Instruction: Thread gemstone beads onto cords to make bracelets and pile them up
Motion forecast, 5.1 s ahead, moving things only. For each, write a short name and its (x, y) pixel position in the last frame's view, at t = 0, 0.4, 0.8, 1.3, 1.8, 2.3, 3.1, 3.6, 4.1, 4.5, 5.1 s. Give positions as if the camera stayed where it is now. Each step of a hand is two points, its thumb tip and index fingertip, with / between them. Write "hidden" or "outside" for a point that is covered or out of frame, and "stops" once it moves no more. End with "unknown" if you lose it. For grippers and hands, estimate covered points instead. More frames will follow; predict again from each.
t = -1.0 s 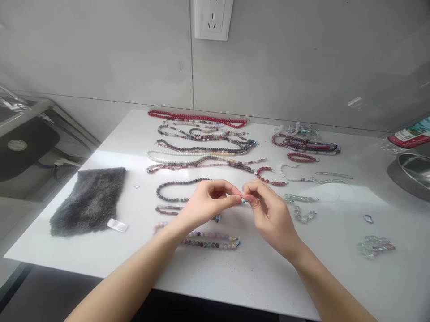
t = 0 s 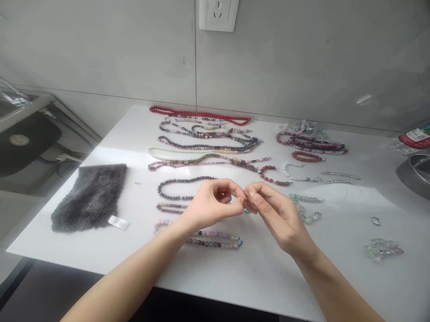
turquoise bead bracelet on clear cord: (247, 211) (247, 210) (245, 215) (244, 221) (246, 212) (248, 205) (247, 207) (247, 206) (243, 210) (245, 208) (248, 209)
left hand: (242, 204)/(241, 201) (245, 201)/(244, 198) (249, 203)/(249, 203) (252, 209)/(248, 210) (253, 220)/(250, 218) (251, 196)/(246, 189) (252, 197)/(250, 193) (250, 194)/(248, 194) (246, 190)/(243, 195) (247, 191)/(244, 197) (250, 195)/(246, 199)
right hand: (255, 193)/(254, 205) (260, 192)/(254, 200) (262, 192)/(258, 205) (264, 198)/(259, 211) (267, 207)/(269, 219) (263, 190)/(260, 196) (260, 186)/(259, 191) (258, 188)/(258, 190) (252, 190)/(254, 193) (257, 189)/(256, 191) (256, 191)/(256, 199)

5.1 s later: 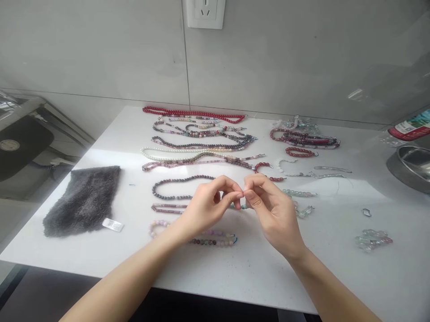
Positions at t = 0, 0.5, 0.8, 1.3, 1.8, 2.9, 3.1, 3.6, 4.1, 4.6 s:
left hand: (243, 191)/(238, 196) (242, 187)/(238, 192) (240, 189)/(238, 194) (238, 190)/(239, 197) (240, 189)/(238, 195) (240, 188)/(235, 189) (239, 181)/(239, 183) (243, 187)/(242, 186) (242, 188)/(236, 191) (239, 181)/(234, 191)
right hand: (247, 188)/(248, 195) (245, 187)/(246, 192) (246, 188)/(246, 191) (251, 185)/(249, 192) (253, 183)/(252, 191) (239, 187)/(235, 192) (242, 186)/(239, 189) (245, 186)/(240, 190) (242, 190)/(238, 194) (242, 189)/(240, 190)

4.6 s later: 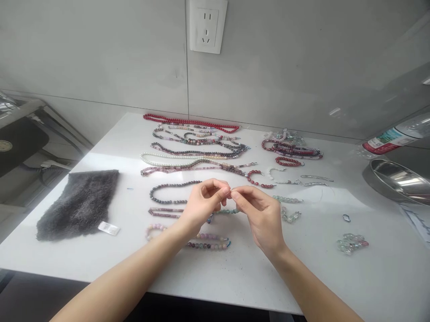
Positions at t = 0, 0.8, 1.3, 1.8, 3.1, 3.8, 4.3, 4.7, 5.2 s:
left hand: (232, 186)/(228, 196) (232, 201)/(227, 206) (233, 209)/(228, 215) (233, 207)/(229, 211) (229, 199)/(229, 204) (232, 199)/(227, 204) (231, 204)/(230, 203) (231, 201)/(229, 200) (231, 198)/(229, 196)
right hand: (234, 193)/(233, 194) (240, 203)/(234, 204) (239, 204)/(231, 204) (237, 206)/(234, 209) (239, 201)/(230, 201) (235, 203)/(235, 203) (235, 203)/(236, 206) (235, 201)/(237, 205) (238, 195)/(232, 199)

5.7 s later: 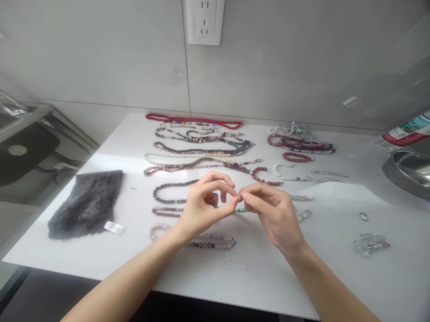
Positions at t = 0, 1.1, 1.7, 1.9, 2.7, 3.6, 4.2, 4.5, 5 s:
left hand: (240, 201)/(239, 199) (236, 198)/(234, 201) (239, 200)/(229, 205) (235, 199)/(228, 202) (236, 194)/(232, 198) (234, 195)/(233, 196) (239, 199)/(237, 203) stops

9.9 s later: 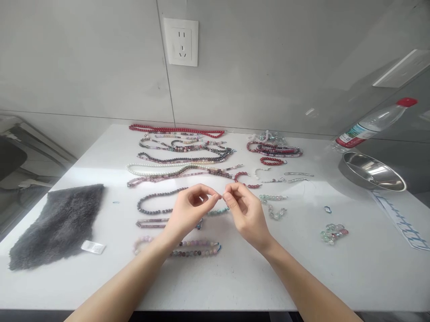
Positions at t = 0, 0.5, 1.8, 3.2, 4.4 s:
turquoise bead bracelet on clear cord: (218, 212) (217, 212) (217, 213) (218, 223) (218, 221)
left hand: (220, 195)/(216, 198) (218, 193)/(217, 199) (215, 193)/(221, 200) (213, 194)/(215, 208) (220, 191)/(218, 185)
right hand: (225, 193)/(226, 198) (224, 194)/(225, 199) (229, 192)/(228, 204) (239, 201)/(243, 211) (227, 188)/(230, 197)

